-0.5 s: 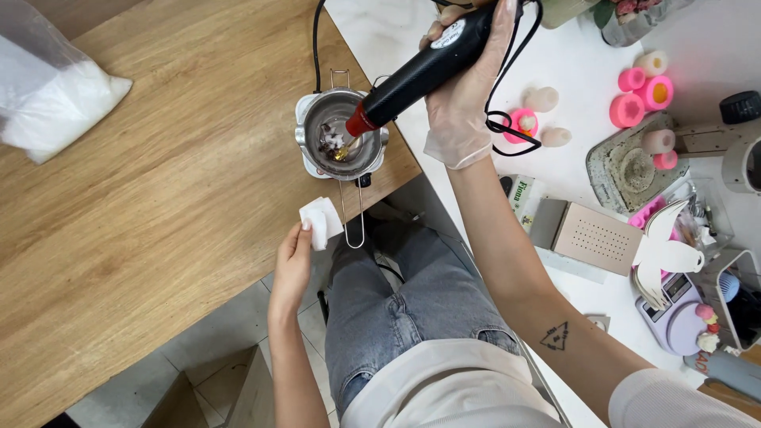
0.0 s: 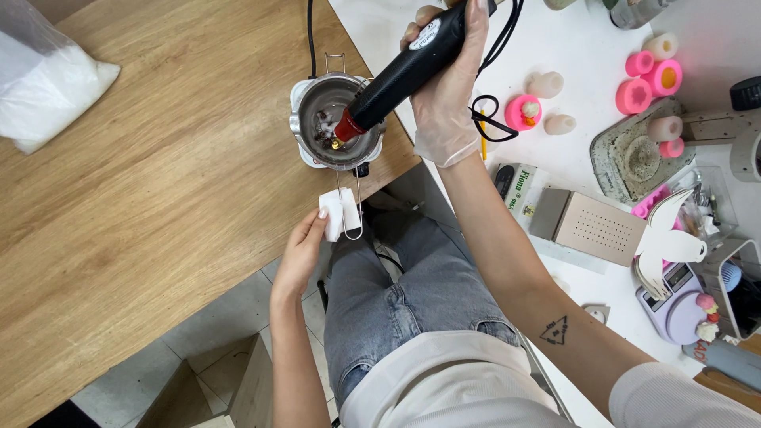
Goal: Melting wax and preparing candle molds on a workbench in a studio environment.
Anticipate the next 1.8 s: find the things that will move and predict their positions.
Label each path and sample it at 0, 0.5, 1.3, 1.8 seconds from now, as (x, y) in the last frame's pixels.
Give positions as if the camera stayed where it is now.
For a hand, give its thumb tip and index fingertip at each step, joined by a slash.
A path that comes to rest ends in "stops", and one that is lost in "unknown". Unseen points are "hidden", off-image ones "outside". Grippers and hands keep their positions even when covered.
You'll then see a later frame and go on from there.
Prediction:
black heat gun with red nozzle: (408, 71) (407, 71) (427, 63) (415, 67)
folded white tissue: (339, 212) (353, 209) (344, 202) (362, 196)
left hand: (323, 213)/(336, 210) (334, 210)/(351, 207) (329, 199)/(346, 202) (344, 190)/(361, 190)
right hand: (482, 8)/(449, 11) (479, 11)/(447, 15) (500, 1)/(467, 7) outside/(461, 5)

